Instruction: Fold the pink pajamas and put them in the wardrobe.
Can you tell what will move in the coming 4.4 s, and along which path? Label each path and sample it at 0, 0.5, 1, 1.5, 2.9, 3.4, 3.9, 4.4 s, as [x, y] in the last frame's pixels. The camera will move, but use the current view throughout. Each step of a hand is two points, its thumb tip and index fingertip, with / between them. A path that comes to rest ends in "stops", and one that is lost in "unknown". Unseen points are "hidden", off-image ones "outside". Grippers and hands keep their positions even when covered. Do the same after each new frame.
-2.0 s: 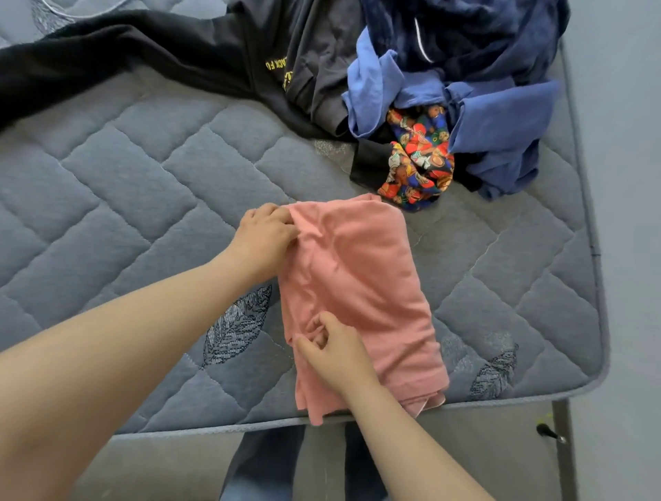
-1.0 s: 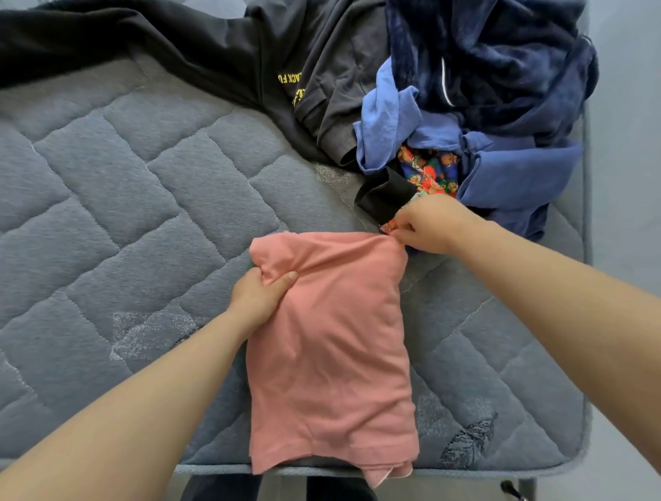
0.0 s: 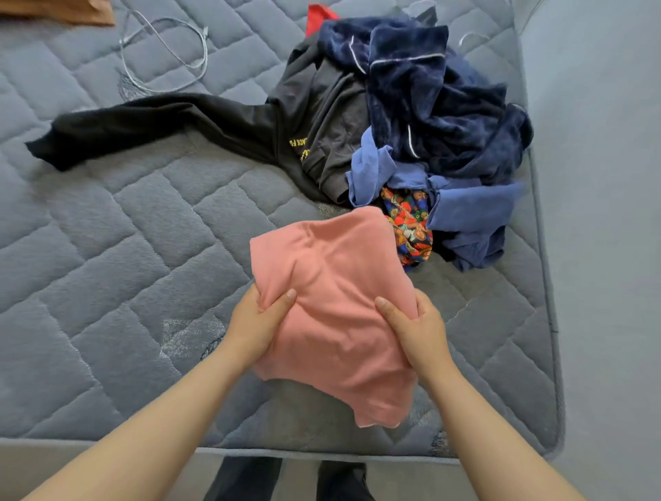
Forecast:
pink pajamas: [333, 310] [227, 38] hidden hidden hidden hidden hidden hidden

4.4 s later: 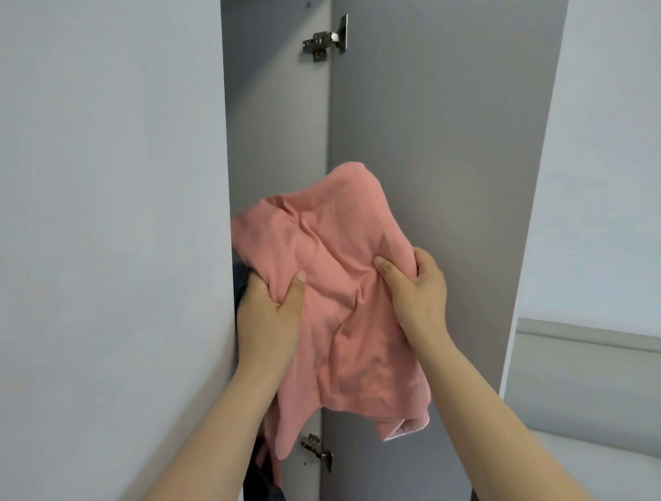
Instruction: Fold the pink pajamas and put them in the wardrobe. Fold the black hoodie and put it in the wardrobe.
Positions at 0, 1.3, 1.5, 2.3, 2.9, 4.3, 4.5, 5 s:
pink pajamas: [337, 305] [240, 245] [218, 249] [234, 258] [234, 258] hidden hidden hidden
left hand: [301, 272]/[288, 265] [193, 203]/[177, 203] [176, 217]/[141, 220] [225, 221]/[193, 205] [317, 249]/[293, 226] unknown
right hand: [379, 256]/[388, 256] [251, 195]/[251, 200] [232, 201]/[232, 208] [253, 215]/[252, 205] [361, 214]/[360, 197] unknown

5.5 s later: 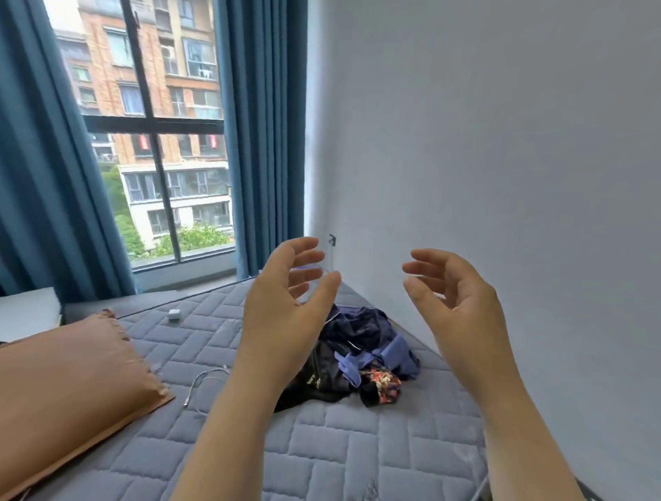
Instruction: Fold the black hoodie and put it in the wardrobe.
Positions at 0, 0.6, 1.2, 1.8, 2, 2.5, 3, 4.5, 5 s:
black sweatshirt with bear-print sleeve: [382, 385] [382, 385] [382, 385] [382, 385] [382, 385] [382, 385] hidden [399, 374] [419, 359]
left hand: [338, 274]/[326, 242] [457, 348]/[457, 321] [576, 340]/[574, 320] [553, 290]/[548, 277] [541, 276]/[536, 266] [517, 267]/[512, 258] [472, 299]/[469, 290] [407, 388]/[413, 392] [427, 368]/[426, 380]
right hand: [408, 280]/[409, 255] [546, 376]/[551, 357] [646, 360]/[647, 345] [592, 293]/[589, 283] [580, 279]/[576, 270] [538, 262]/[532, 255] [490, 292]/[483, 286] [437, 365]/[429, 363] [407, 355]/[407, 365]

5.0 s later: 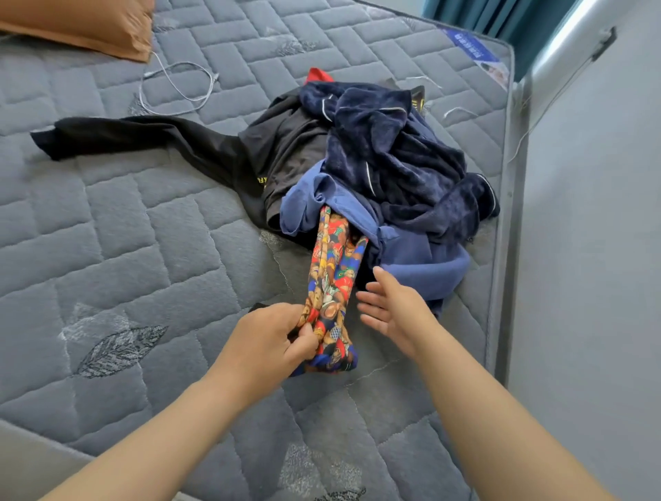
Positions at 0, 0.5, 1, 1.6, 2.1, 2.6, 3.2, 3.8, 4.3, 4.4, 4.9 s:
black sweatshirt with bear-print sleeve: [330, 294] [295, 275] hidden hidden hidden hidden hidden hidden hidden hidden hidden
left hand: [310, 325]/[287, 338] [239, 310]/[196, 329] unknown
right hand: [372, 272]/[363, 287] [332, 212]/[325, 231] unknown

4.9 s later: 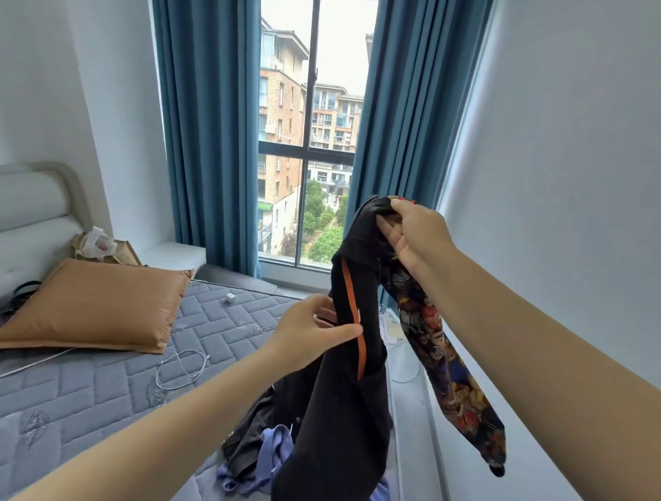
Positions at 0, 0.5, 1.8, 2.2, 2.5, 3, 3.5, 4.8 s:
black sweatshirt with bear-print sleeve: [351, 382] [361, 387] [353, 438] [403, 452] [456, 468] [534, 487] [582, 493] hidden
left hand: [361, 326]/[348, 316] [331, 254]/[328, 263] [299, 294]/[293, 302] [357, 355]/[351, 368] [380, 441]/[351, 432] [438, 448]/[430, 418] [432, 427]/[435, 430] outside
right hand: [390, 202]/[384, 200] [451, 259]/[442, 263] [390, 304]/[395, 313] [441, 297]/[440, 299] [491, 286]/[490, 303] [532, 304]/[530, 321] [593, 311]/[586, 325] outside

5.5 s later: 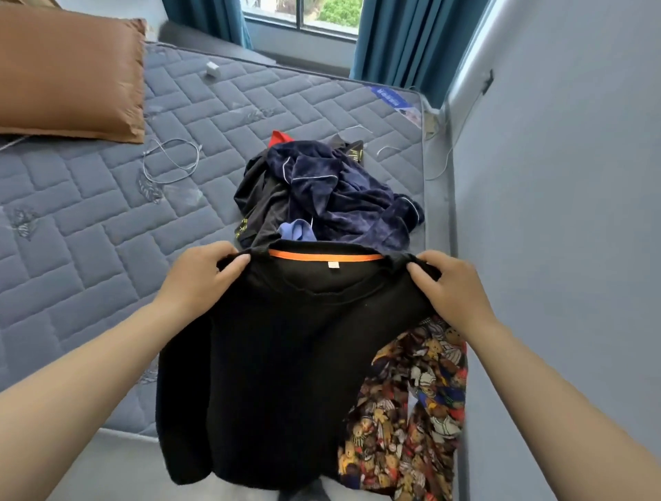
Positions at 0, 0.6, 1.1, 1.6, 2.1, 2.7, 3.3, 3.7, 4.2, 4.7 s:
black sweatshirt with bear-print sleeve: [305, 372] [301, 315] [282, 336] [261, 342] [224, 314] [230, 309] [226, 309] [192, 302] [164, 305] [193, 300]
left hand: [247, 257]/[235, 272] [282, 223]/[272, 226] [241, 294]/[231, 279] [200, 331]/[199, 341] [155, 274]/[148, 283] [176, 297]/[175, 297] [151, 298]/[149, 308] [93, 305]/[97, 310] [58, 311]/[56, 304] [107, 324]/[111, 328]
right hand: [409, 265]/[407, 269] [378, 236]/[382, 234] [297, 287]/[293, 276] [236, 292]/[225, 268] [198, 262]/[207, 261] [199, 266]/[206, 246] [192, 333]/[200, 325] [151, 286]/[158, 276] [108, 284]/[121, 263] [136, 295]/[139, 279]

